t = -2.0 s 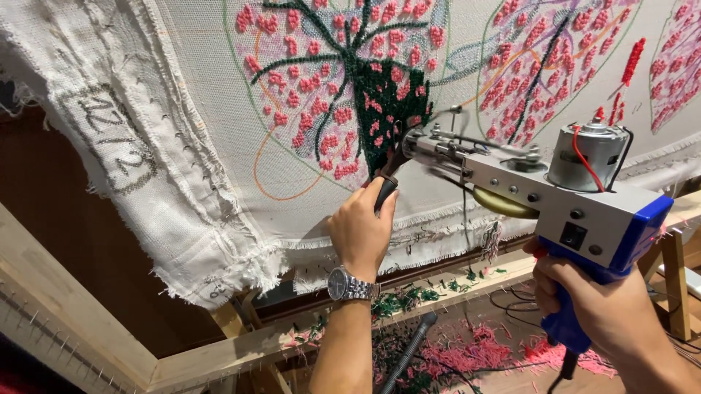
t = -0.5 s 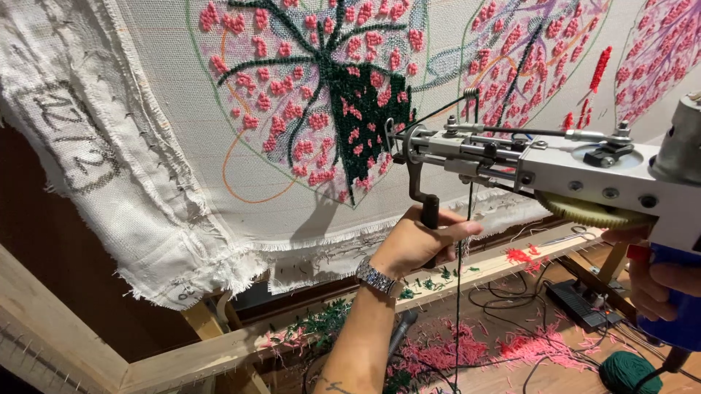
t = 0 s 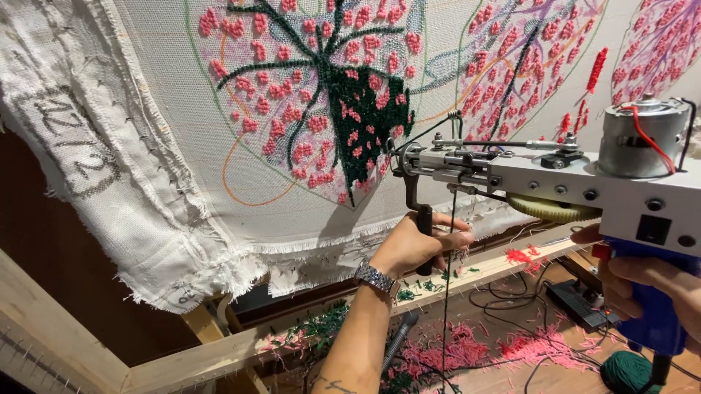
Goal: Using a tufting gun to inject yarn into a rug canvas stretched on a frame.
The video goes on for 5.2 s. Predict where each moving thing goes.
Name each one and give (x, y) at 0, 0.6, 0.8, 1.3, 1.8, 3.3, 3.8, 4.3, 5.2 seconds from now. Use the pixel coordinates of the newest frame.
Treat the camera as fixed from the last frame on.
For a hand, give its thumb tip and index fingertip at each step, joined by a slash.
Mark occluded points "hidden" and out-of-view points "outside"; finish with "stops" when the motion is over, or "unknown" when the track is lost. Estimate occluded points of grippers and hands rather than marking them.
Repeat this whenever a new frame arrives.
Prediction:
blue and silver tufting gun: (602, 194) (570, 189) (554, 191) (513, 207) (520, 204) (600, 189) (599, 189) (597, 189) (573, 191)
left hand: (467, 241)/(467, 233) (451, 236)/(448, 230) (449, 226)/(441, 225) (425, 209)/(422, 202) (421, 195)/(418, 191) (462, 230)/(459, 231) (463, 231)/(461, 229) (463, 228)/(463, 228) (456, 221)/(452, 222)
right hand: (676, 261)/(640, 241) (577, 259)/(559, 238) (561, 258)/(548, 235) (514, 266)/(512, 256) (517, 264)/(514, 251) (614, 261)/(584, 237) (614, 263)/(586, 241) (613, 261)/(581, 241) (586, 266)/(556, 245)

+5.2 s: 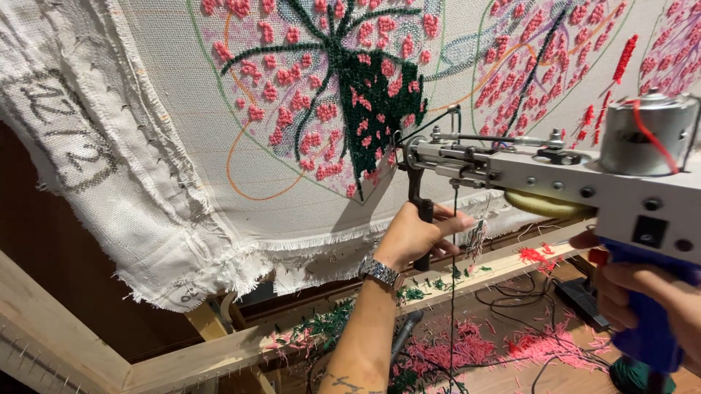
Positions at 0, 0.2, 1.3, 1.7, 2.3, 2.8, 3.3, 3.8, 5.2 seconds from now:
blue and silver tufting gun: (600, 193) (562, 201) (570, 208) (651, 194) (653, 192) (629, 192) (597, 193) (560, 211) (543, 219)
left hand: (471, 223)/(466, 223) (454, 210)/(449, 212) (443, 193)/(438, 197) (470, 211)/(477, 209) (475, 227)/(477, 226) (475, 232)/(465, 235) (465, 228)/(456, 230) (457, 205)/(452, 210) (430, 200)/(418, 211)
right hand: (611, 272)/(577, 249) (568, 277)/(557, 249) (570, 277)/(563, 259) unknown

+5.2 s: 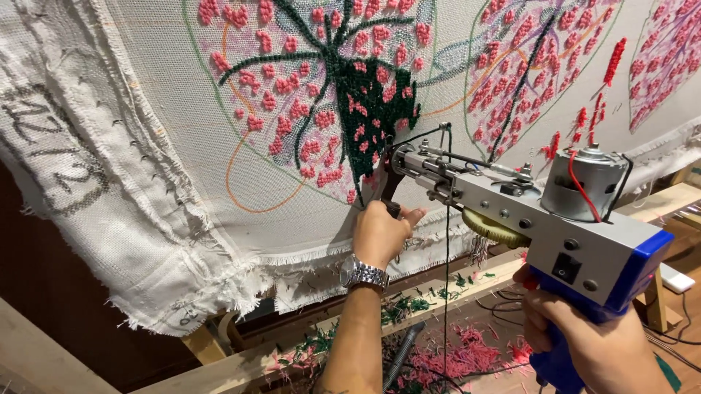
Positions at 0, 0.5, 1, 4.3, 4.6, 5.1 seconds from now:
blue and silver tufting gun: (539, 227) (533, 234) (527, 229) hidden outside (667, 178)
left hand: (424, 211)/(411, 222) (421, 215)/(405, 225) (413, 210)/(386, 227) (395, 167)/(398, 108) (404, 107)/(389, 28) (429, 174)/(414, 164)

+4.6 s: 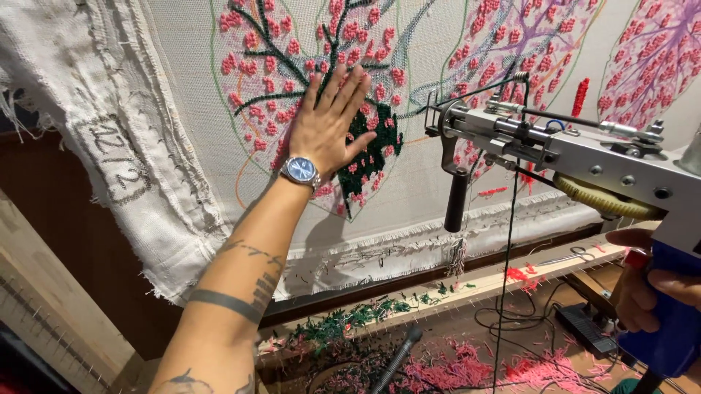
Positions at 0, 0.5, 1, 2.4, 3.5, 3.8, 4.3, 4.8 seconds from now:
blue and silver tufting gun: (646, 189) (606, 200) (563, 219) (618, 204) (614, 201) (608, 200) (604, 200) (580, 202)
left hand: (375, 134)/(365, 76) (388, 186)/(384, 179) (415, 242)/(428, 225) (442, 229)/(451, 229) (451, 231)/(459, 224) (449, 228)/(456, 221) stops
right hand: (654, 270)/(615, 233) (616, 274)/(584, 249) (584, 283)/(554, 258) (620, 249)/(595, 265) (619, 249)/(607, 267) (614, 248)/(604, 270) (610, 248)/(594, 267) (581, 247)/(578, 259)

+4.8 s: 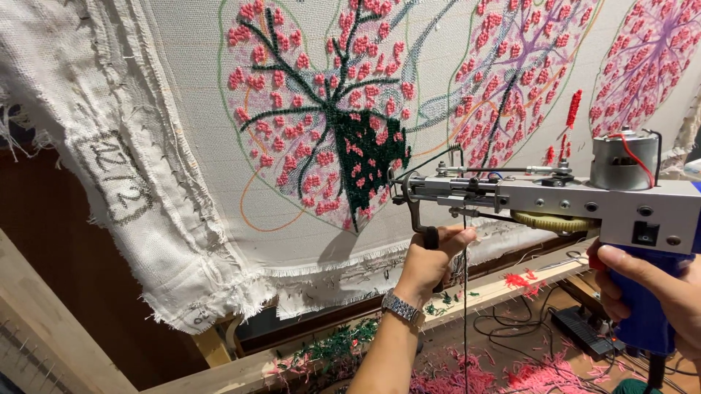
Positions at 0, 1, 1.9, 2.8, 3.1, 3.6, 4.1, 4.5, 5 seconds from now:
blue and silver tufting gun: (602, 207) (599, 208) (601, 211) (602, 229) (600, 229) (524, 280) (504, 279) (491, 274) (463, 272)
left hand: (469, 234)/(471, 234) (468, 232)/(468, 234) (468, 233)/(471, 236) (481, 250)/(482, 262) (479, 252)/(477, 267) (425, 275)/(429, 286) (411, 273)/(413, 285) (405, 271)/(406, 283) (395, 264)/(398, 264)
right hand: (605, 253)/(599, 264) (599, 253)/(597, 261) (603, 257)/(599, 264) (604, 289)/(600, 290) (601, 290)/(592, 284) (539, 333)/(531, 313) (514, 334)/(511, 317) (502, 330)/(498, 312) (468, 323)/(470, 312)

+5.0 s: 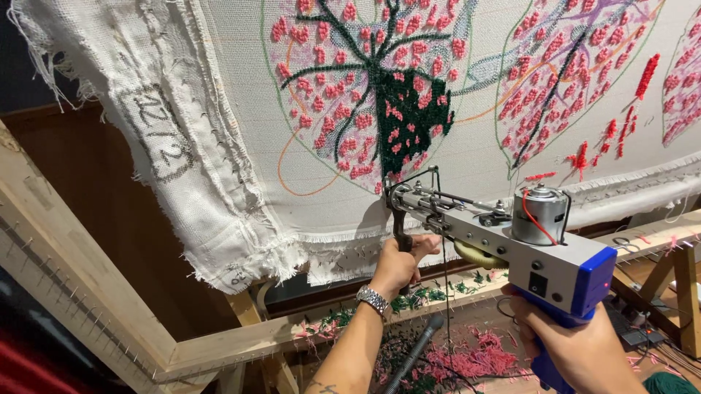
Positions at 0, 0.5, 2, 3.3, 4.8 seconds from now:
blue and silver tufting gun: (513, 252) (510, 257) (619, 254) (589, 246) (516, 244)
left hand: (435, 238)/(437, 239) (428, 235)/(430, 236) (460, 256)/(475, 231) (468, 257)/(477, 262) (437, 227)/(440, 225)
right hand: (516, 306)/(518, 295) (508, 312)/(513, 302) (615, 304)/(599, 287) (592, 301)/(583, 285) (515, 294)/(518, 288)

